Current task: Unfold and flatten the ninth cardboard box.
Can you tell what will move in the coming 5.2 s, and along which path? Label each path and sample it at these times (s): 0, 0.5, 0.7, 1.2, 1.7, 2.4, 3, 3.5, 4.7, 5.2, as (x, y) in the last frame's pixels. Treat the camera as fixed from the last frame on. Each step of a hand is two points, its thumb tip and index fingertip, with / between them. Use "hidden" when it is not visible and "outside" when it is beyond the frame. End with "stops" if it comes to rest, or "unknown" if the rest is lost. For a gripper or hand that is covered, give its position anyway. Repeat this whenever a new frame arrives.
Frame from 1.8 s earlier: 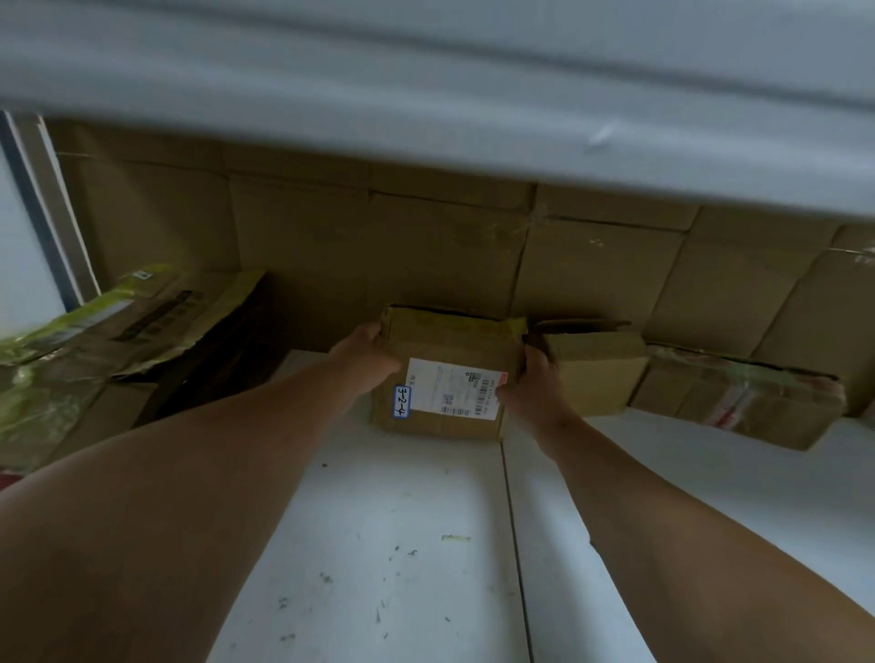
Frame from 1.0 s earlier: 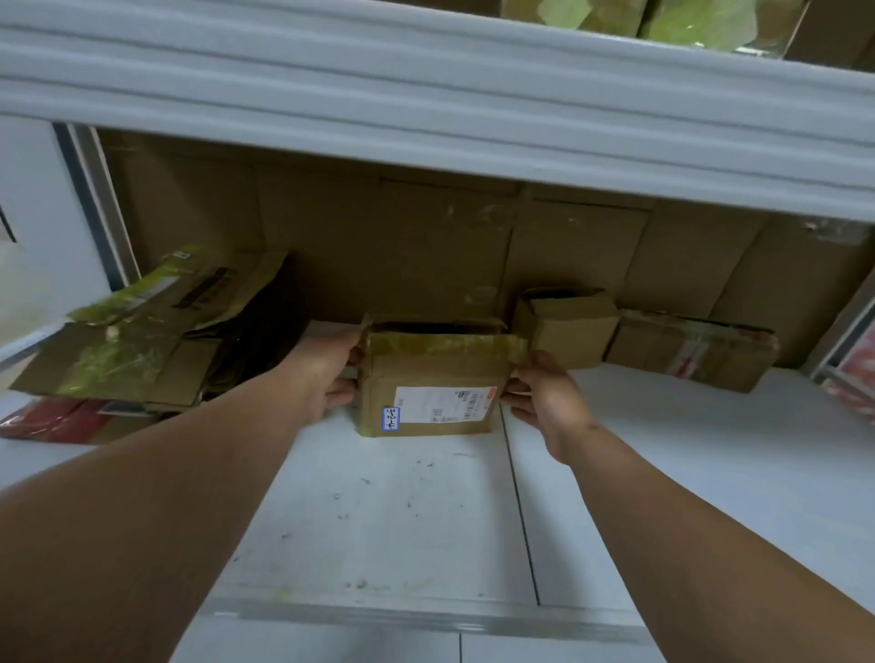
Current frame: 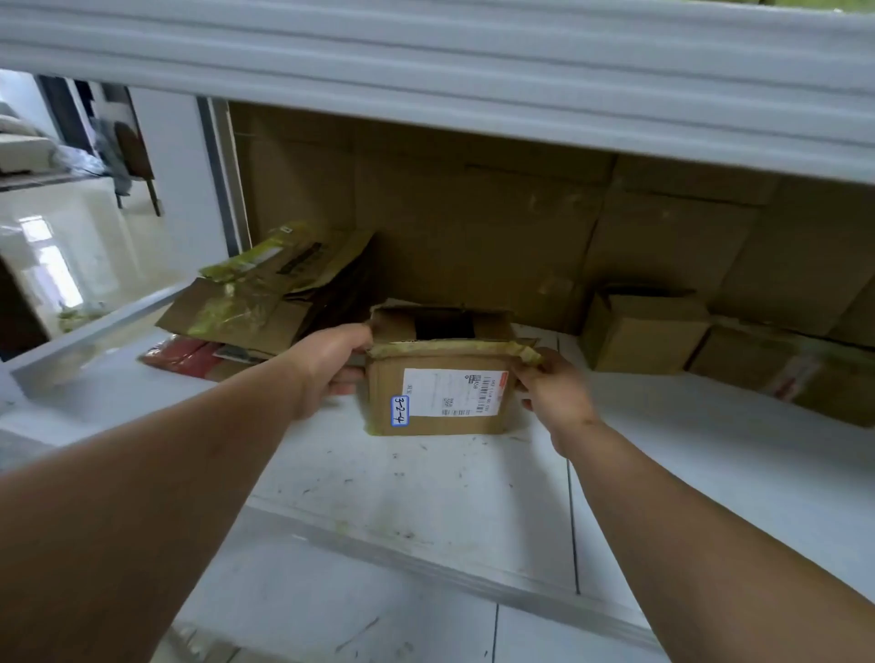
brown cardboard box with white shipping label: (440, 375) (458, 373) (459, 372) (443, 379) (475, 390) stops
green utility knife: (736, 527) (736, 527) (736, 527) (736, 527) (736, 527) (736, 527) (742, 516) (670, 435) (618, 409) (599, 434)
left hand: (372, 340)/(382, 344) (404, 378)/(364, 359) (389, 359)/(384, 359) (366, 337)/(366, 369) (455, 386)/(398, 351) (470, 409)/(459, 348) (479, 429)/(454, 362) (474, 414)/(470, 345) (493, 397)/(475, 351) (488, 394)/(470, 352)
right hand: (513, 357)/(513, 359) (515, 363)/(507, 365) (521, 353)/(513, 350) (512, 374)/(513, 359) (521, 382)/(521, 359) (581, 393)/(587, 394) (662, 506)/(658, 480) (567, 405)/(569, 413) (556, 412)/(568, 418) (560, 437)/(552, 435)

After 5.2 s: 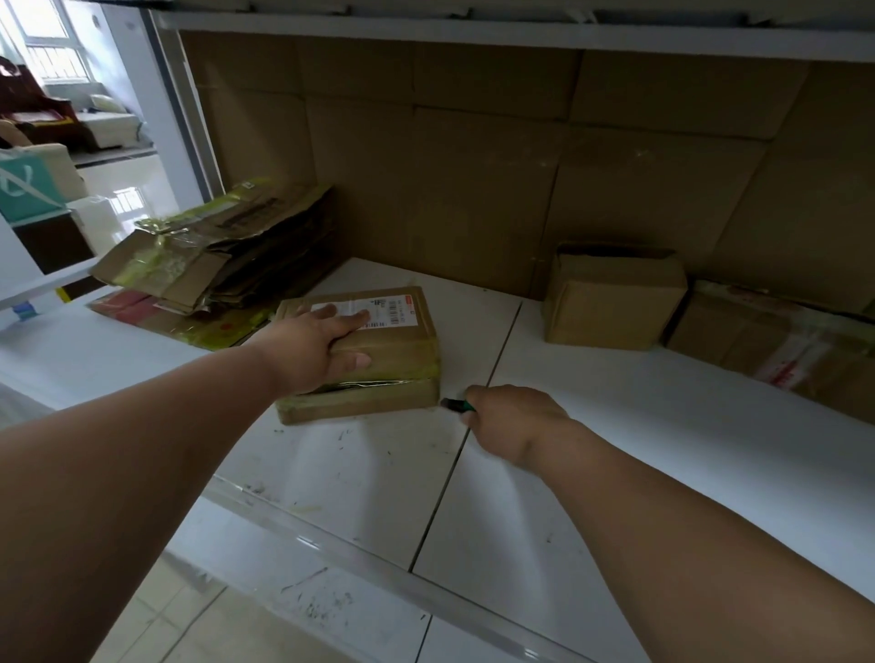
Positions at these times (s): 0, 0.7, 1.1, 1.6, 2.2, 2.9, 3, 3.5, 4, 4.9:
green utility knife: (462, 407) (468, 377) (465, 401) (470, 363) (465, 379) (474, 396) (474, 390) (467, 380) (462, 379) (466, 410)
right hand: (466, 410)/(468, 408) (463, 382)/(476, 392) (468, 404)/(476, 407) (464, 371)/(478, 386) (462, 382)/(476, 391) (469, 400)/(481, 412) (471, 394)/(483, 406) (463, 381)/(474, 391) (457, 382)/(470, 392) (472, 416)/(471, 413)

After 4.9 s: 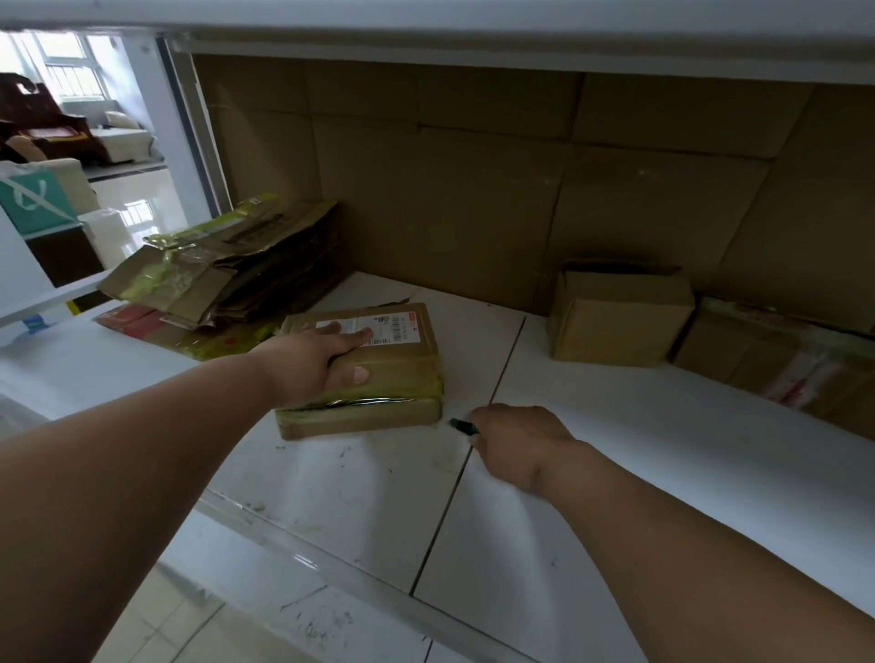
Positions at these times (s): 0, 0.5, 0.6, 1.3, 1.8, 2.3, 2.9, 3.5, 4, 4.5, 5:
green utility knife: (469, 428) (506, 438) (517, 452) (465, 433) (453, 425) (436, 428) (400, 461) (417, 442) (421, 475) (462, 470) (473, 447)
left hand: (368, 369)/(372, 329) (385, 354)/(366, 319) (386, 354)/(368, 320) (364, 360)/(360, 328) (359, 360)/(362, 331) (361, 360)/(362, 332) (356, 363)/(359, 330) (327, 387)/(356, 335) (358, 383)/(371, 334) (410, 348)/(391, 335) (380, 370)/(389, 330)
right hand: (475, 435)/(474, 431) (475, 406)/(487, 423) (481, 401)/(490, 418) (458, 387)/(450, 401) (447, 392)/(439, 399) (441, 396)/(430, 398) (386, 409)/(374, 416) (399, 399)/(396, 407) (381, 431)/(383, 444) (417, 428)/(414, 442) (444, 392)/(441, 403)

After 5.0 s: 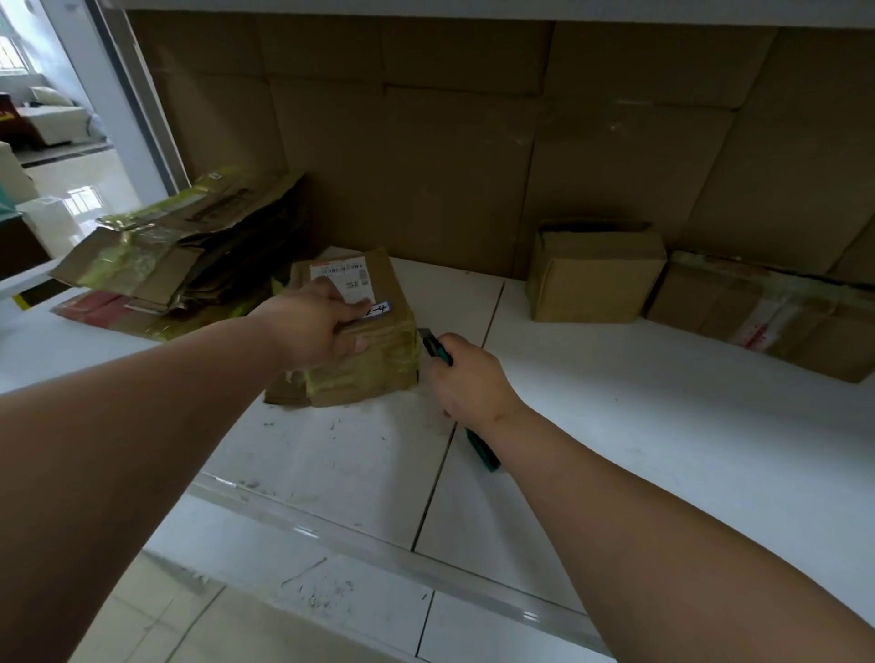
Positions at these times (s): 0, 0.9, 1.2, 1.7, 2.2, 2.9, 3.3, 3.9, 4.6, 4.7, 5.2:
brown cardboard box with white shipping label: (350, 328) (350, 329) (351, 329) (351, 328) (351, 330) (352, 331) (352, 330) (350, 328) (332, 330) (333, 335) (339, 340)
green utility knife: (462, 407) (423, 354) (424, 375) (446, 420) (447, 419) (424, 386) (487, 415) (453, 363) (434, 380) stops
left hand: (365, 339)/(370, 298) (369, 338)/(371, 300) (370, 338)/(371, 304) (368, 335)/(371, 306) (368, 335)/(371, 307) (367, 336)/(370, 307) (369, 335)/(370, 306) (361, 341)/(372, 307) (368, 405)/(383, 309) (358, 405)/(382, 315) (306, 402)/(356, 338)
right hand: (430, 356)/(428, 367) (429, 379)/(432, 374) (445, 404)/(442, 393) (433, 379)/(437, 389) (438, 388)/(438, 390) (447, 411)/(446, 414) (460, 388)/(465, 365) (452, 370)/(451, 347) (357, 393)/(374, 408) (364, 395)/(367, 396) (416, 345)/(417, 300)

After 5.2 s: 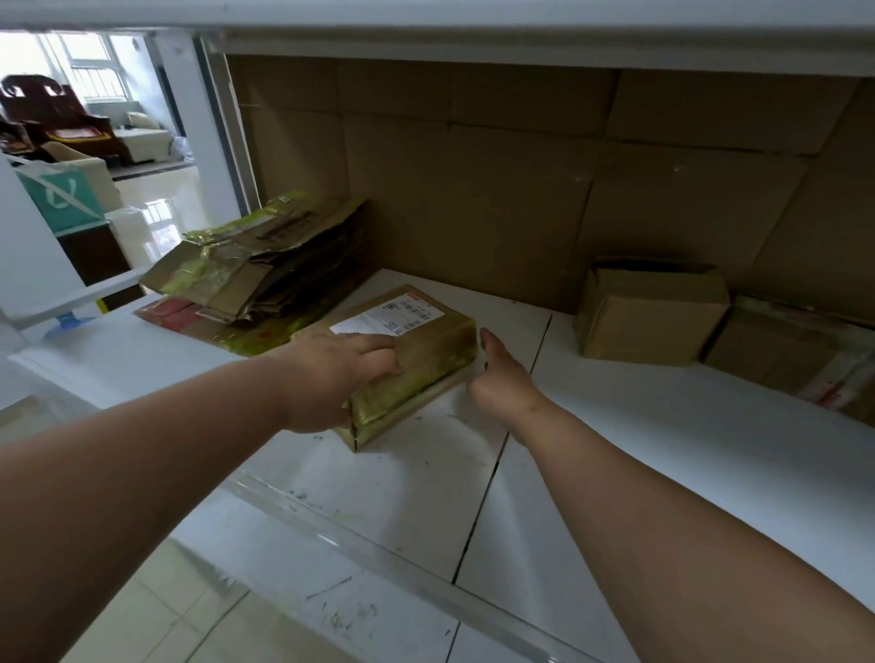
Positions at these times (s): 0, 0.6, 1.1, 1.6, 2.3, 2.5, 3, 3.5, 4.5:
brown cardboard box with white shipping label: (392, 362) (395, 364) (381, 347) (382, 345) (379, 342) (377, 341) (375, 339) (372, 338) (390, 346)
left hand: (356, 420)/(408, 362) (349, 376)/(372, 329) (331, 341)/(345, 293) (352, 352)/(343, 282) (340, 328)/(343, 272) (337, 321)/(336, 296) (328, 286)/(316, 295) (329, 282)/(311, 301) (327, 261)/(322, 263)
right hand: (465, 373)/(467, 328) (469, 355)/(469, 320) (451, 326)/(469, 295) (446, 318)/(457, 295) (432, 317)/(456, 299) (431, 310)/(452, 297) (427, 305)/(448, 290) (395, 306)/(450, 292) (437, 339)/(466, 332)

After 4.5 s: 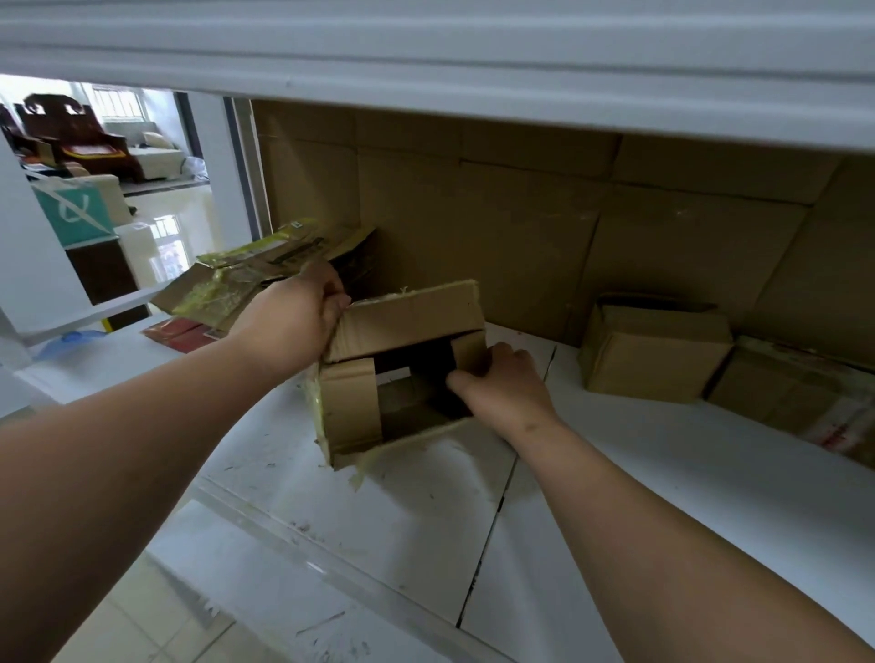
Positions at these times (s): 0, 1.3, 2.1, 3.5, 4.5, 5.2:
brown cardboard box with white shipping label: (401, 377) (405, 352) (407, 368) (380, 389) (381, 392) (400, 399)
left hand: (343, 292)/(338, 294) (318, 346)/(331, 264) (365, 354)/(389, 300) (329, 397)/(313, 346) (318, 381)/(326, 320) (410, 379)/(366, 355)
right hand: (447, 372)/(475, 364) (501, 329)/(495, 326) (462, 376)/(458, 343) (490, 426)/(480, 388) (459, 413)/(445, 414) (454, 407)/(464, 409)

